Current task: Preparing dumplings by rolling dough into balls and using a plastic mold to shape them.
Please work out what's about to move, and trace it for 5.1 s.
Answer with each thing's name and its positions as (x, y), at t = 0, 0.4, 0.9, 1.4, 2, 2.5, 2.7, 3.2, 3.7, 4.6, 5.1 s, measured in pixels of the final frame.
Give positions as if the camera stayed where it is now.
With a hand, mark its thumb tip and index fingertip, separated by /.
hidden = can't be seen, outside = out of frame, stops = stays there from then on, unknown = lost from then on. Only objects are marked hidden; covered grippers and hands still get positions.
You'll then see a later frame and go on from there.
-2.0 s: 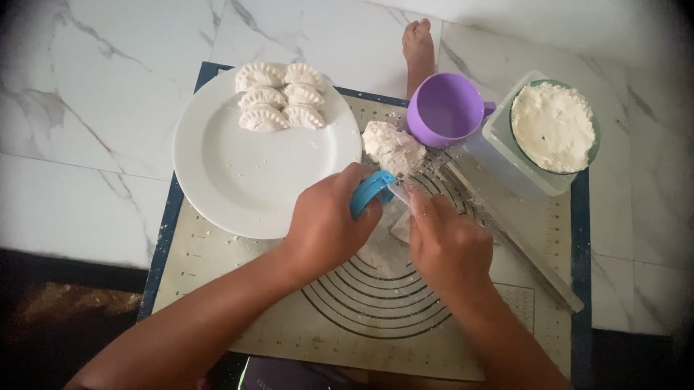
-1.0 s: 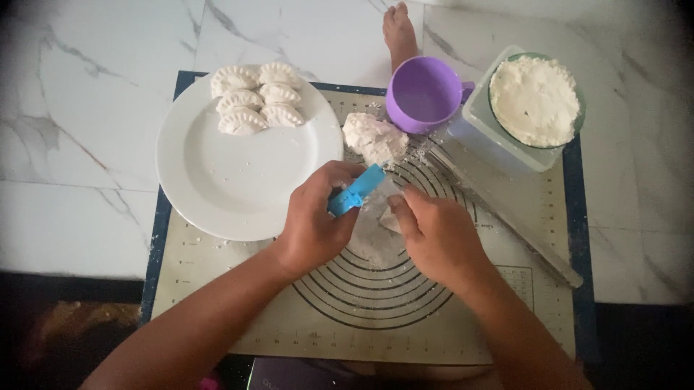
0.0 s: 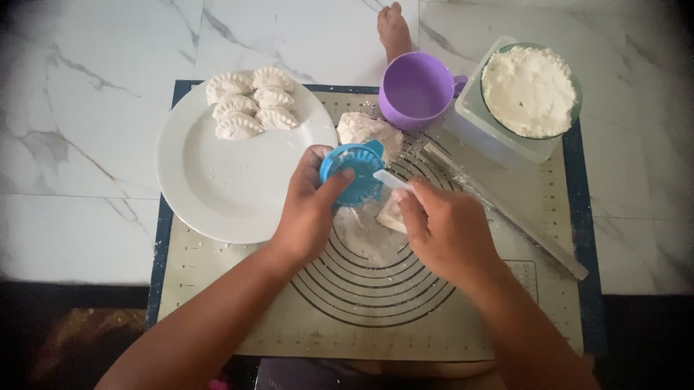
blue plastic dumpling mold: (352, 173) (374, 185) (375, 181) (377, 186) (375, 177) (374, 178) (372, 176) (373, 189) (367, 196) (364, 183) (365, 178)
left hand: (349, 171)/(341, 162) (351, 173)/(371, 165) (355, 173)/(371, 168) (361, 175)/(374, 176) (361, 170)/(371, 171) (366, 176)/(371, 175) (362, 173)/(367, 174) (360, 170)/(372, 176) (356, 162)/(370, 176) (350, 172)/(366, 167) (346, 173)/(363, 164)
right hand: (404, 192)/(407, 203) (405, 186)/(416, 190) (408, 188)/(418, 196) (407, 187)/(418, 194) (410, 182)/(421, 188) (407, 180)/(421, 190) (405, 187)/(415, 193) (407, 183)/(421, 186) (408, 185)/(417, 187) stops

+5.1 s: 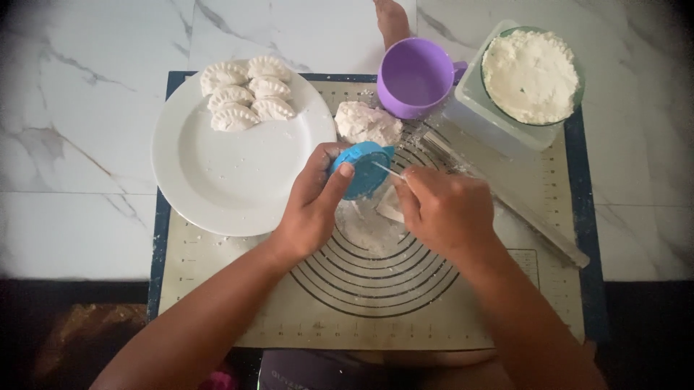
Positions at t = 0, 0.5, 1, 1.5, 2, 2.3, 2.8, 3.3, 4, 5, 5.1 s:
translucent plastic scraper: (390, 172) (394, 174) (388, 179) (395, 170) (397, 165) (396, 168) (397, 167) (395, 167) (404, 163) stops
left hand: (341, 165)/(358, 155) (339, 166)/(356, 153) (334, 172)/(353, 153) (329, 175)/(341, 161) (332, 177)/(341, 164) (327, 174)/(336, 162) (328, 177)/(337, 163) (328, 172)/(339, 159) (329, 172)/(343, 159) (338, 178)/(356, 160) (341, 178)/(358, 159)

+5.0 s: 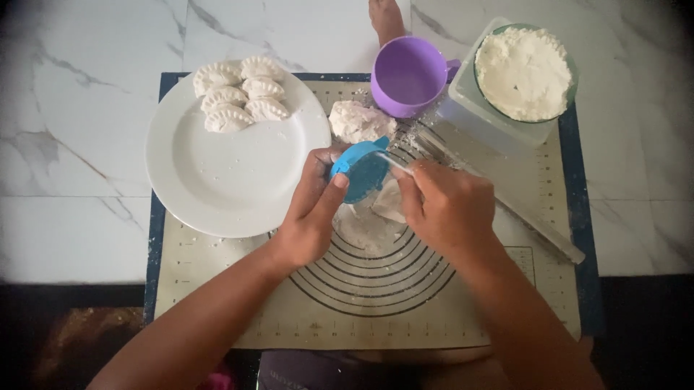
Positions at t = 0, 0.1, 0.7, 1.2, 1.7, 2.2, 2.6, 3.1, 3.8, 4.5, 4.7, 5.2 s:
blue plastic dumpling mold: (360, 171) (361, 171) (359, 168) (363, 172) (362, 176) (360, 172) (362, 171) (350, 162) (345, 157) (349, 164) stops
translucent plastic scraper: (395, 164) (398, 162) (393, 163) (390, 166) (390, 169) (386, 170) (388, 166) (393, 166) (385, 173) (376, 179) stops
left hand: (333, 178)/(351, 160) (336, 178)/(353, 158) (342, 181)/(352, 167) (338, 175)/(355, 167) (341, 173)/(361, 165) (344, 176)/(358, 165) (341, 178)/(353, 168) (325, 178)/(333, 170) (320, 175)/(330, 163) (329, 175)/(340, 163) stops
right hand: (400, 168)/(414, 174) (401, 169)/(413, 173) (401, 169)/(409, 177) (396, 172)/(405, 179) (395, 175)/(405, 181) (390, 177)/(403, 185) (395, 173)/(405, 178) (399, 171)/(412, 181) (385, 182)/(406, 185) (383, 190)/(395, 194) (387, 190)/(402, 197) (385, 188)/(402, 190)

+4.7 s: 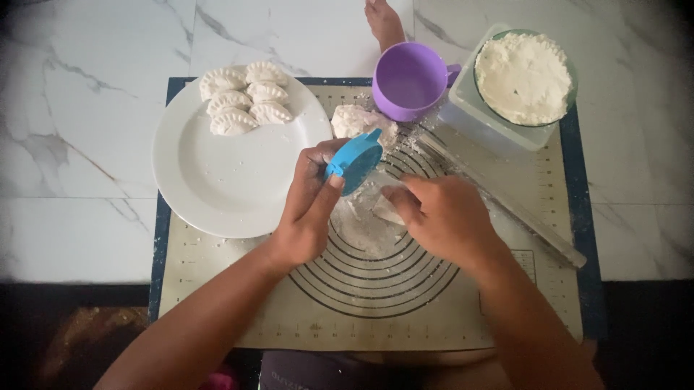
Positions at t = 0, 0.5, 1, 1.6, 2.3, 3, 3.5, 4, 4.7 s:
translucent plastic scraper: (385, 182) (383, 182) (379, 184) (377, 183) (379, 185) (376, 189) stops
left hand: (332, 179)/(343, 166) (333, 179)/(342, 164) (331, 179)/(341, 164) (335, 177)/(346, 163) (334, 177)/(347, 163) (333, 177)/(346, 165) (329, 173)/(344, 164) (322, 173)/(335, 165) (318, 171)/(332, 166)
right hand: (390, 193)/(405, 200) (388, 191)/(405, 193) (385, 194)/(400, 195) (384, 194)/(400, 195) (382, 194)/(403, 194) (384, 197)/(396, 199) (382, 201)/(394, 203) (388, 198)/(394, 222) (374, 191)/(389, 223)

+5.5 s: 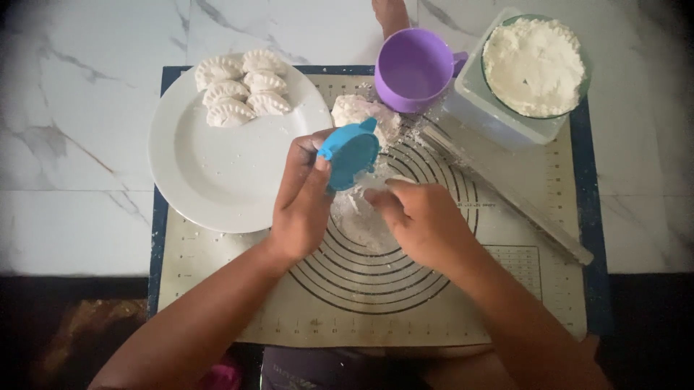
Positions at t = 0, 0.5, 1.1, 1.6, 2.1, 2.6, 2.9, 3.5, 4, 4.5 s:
blue plastic dumpling mold: (348, 155) (357, 165) (346, 153) (330, 245) (307, 267) stops
translucent plastic scraper: (373, 182) (405, 176) (420, 182) (500, 171) (477, 164) (468, 155) (463, 149) (452, 139) stops
small piece of white dough: (395, 188) (395, 188) (395, 188) (395, 188) (395, 188) (405, 161) (359, 179) (367, 193) (357, 203) (385, 163)
left hand: (319, 161)/(334, 150) (323, 157)/(350, 139) (339, 151)/(343, 135) (341, 216)/(349, 223) (327, 260)/(343, 251) (317, 133)/(325, 127) (308, 115)/(320, 119) (300, 120)/(320, 133) (292, 113)/(314, 121) (292, 112)/(314, 122)
right hand: (374, 186)/(385, 211) (401, 180)/(408, 203) (407, 189)/(437, 176) (516, 197)/(509, 172) (461, 185)/(467, 154) (395, 171)/(412, 130) (351, 190)/(356, 159) (362, 184)/(385, 166) (345, 203)/(375, 186) (390, 129)/(405, 139)

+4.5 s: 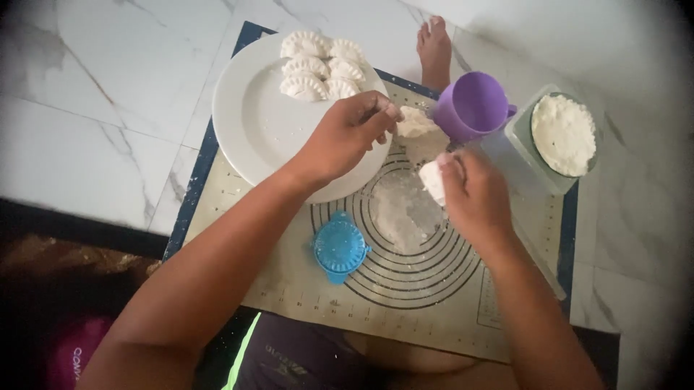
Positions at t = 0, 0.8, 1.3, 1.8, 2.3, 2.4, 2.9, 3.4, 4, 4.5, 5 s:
small piece of white dough: (435, 180) (476, 231) (404, 229) (476, 275) (413, 230) (412, 229) (452, 246) (428, 231) (448, 256) (420, 232) (468, 236)
left hand: (391, 110)/(397, 125) (393, 113)/(399, 127) (395, 116)/(400, 129) (398, 115)/(402, 128) (401, 122)/(402, 137) (401, 121)/(403, 136) (395, 122)/(400, 134) (396, 124)/(400, 136) (398, 129)/(401, 140) stops
right hand: (446, 154)/(447, 166) (497, 209)/(485, 228) (403, 211)/(416, 218) (493, 257)/(478, 272) (411, 214)/(421, 223) (401, 220)/(422, 228) (454, 238)/(456, 240) (422, 243)/(433, 224) (437, 267)/(446, 241) (421, 243)/(422, 222) (466, 250)/(484, 216)

